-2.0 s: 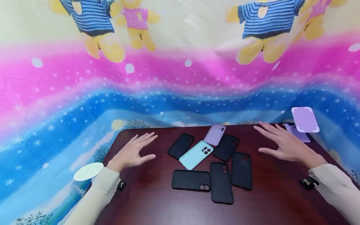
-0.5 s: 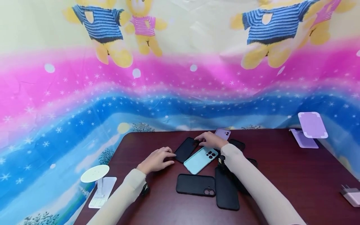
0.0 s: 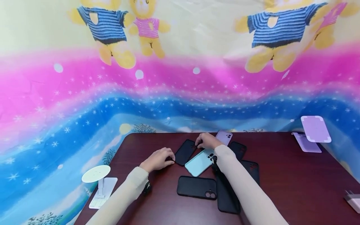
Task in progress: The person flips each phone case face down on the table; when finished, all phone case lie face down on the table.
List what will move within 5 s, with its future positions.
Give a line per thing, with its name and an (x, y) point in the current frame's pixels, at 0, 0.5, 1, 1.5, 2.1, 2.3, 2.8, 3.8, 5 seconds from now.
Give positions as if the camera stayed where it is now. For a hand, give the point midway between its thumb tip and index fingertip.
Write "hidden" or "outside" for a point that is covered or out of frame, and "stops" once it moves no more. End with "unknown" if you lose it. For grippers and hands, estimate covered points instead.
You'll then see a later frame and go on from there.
black phone case: (185, 152) (184, 147) (190, 143) (201, 147) (208, 151) stops
left hand: (175, 163) (175, 156) (181, 155) (193, 161) (201, 168) (202, 168) (203, 170) (204, 169) (208, 164)
right hand: (199, 147) (197, 141) (204, 135) (214, 135) (221, 139) (219, 139) (215, 137) (214, 138) (210, 139)

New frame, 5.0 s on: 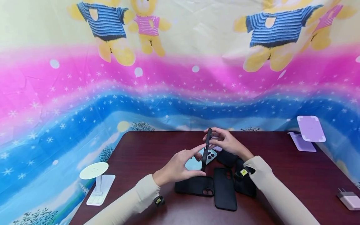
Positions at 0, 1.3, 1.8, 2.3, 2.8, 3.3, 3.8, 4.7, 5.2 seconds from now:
black phone case: (207, 149) (203, 146) (204, 147) (204, 149) (200, 150) (190, 144) (178, 144) (174, 147) (173, 145)
left hand: (206, 161) (200, 154) (200, 156) (199, 159) (195, 158) (186, 152) (174, 150) (170, 153) (169, 151)
right hand: (209, 137) (213, 134) (216, 132) (214, 132) (210, 132) (198, 129) (185, 131) (180, 136) (180, 135)

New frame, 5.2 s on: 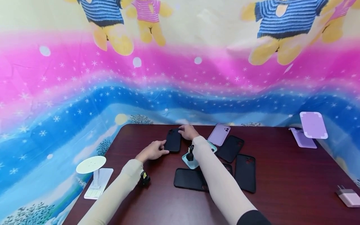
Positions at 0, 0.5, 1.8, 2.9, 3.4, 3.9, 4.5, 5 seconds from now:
light blue phone case: (193, 159) (193, 159) (193, 159) (193, 159) (208, 153) (209, 153) (216, 145) (229, 147)
left hand: (169, 146) (170, 146) (171, 144) (187, 155) (186, 161) (188, 162) (192, 156) (204, 159)
right hand: (180, 130) (180, 130) (185, 123) (218, 142) (216, 151) (217, 152) (219, 135) (221, 126)

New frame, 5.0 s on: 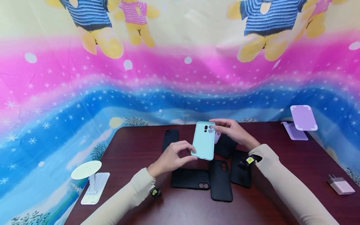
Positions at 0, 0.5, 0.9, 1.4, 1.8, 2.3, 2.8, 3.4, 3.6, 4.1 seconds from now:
left hand: (198, 157) (203, 162) (204, 162) (204, 163) (205, 156) (203, 151) (200, 150) (199, 149) (199, 148) (195, 150)

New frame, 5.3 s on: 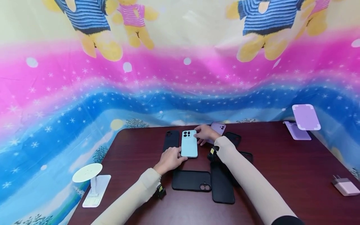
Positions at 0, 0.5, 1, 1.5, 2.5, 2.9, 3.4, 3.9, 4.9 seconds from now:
black phone case: (192, 181) (192, 181) (192, 181) (192, 181) (192, 181) (191, 181) (191, 180) (192, 176) (205, 153)
left hand: (187, 158) (185, 155) (185, 157) (184, 157) (179, 176) (179, 180) (179, 180) (180, 176) (192, 159)
right hand: (196, 133) (195, 132) (194, 132) (193, 132) (215, 175) (209, 183) (208, 182) (209, 175) (225, 144)

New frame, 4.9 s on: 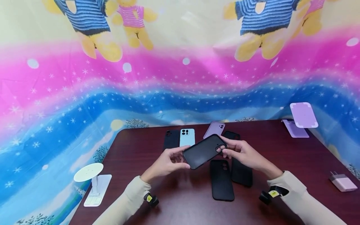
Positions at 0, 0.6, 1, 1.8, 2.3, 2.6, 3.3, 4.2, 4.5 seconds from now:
black phone case: (205, 151) (208, 152) (209, 154) (211, 151) (213, 151) (213, 149) (207, 149) (199, 155) (195, 160)
left hand: (192, 157) (197, 160) (202, 170) (206, 171) (206, 172) (208, 171) (205, 162) (196, 166) (193, 169)
right hand: (224, 142) (225, 138) (222, 137) (214, 136) (212, 137) (214, 137) (214, 136) (209, 141) (204, 145)

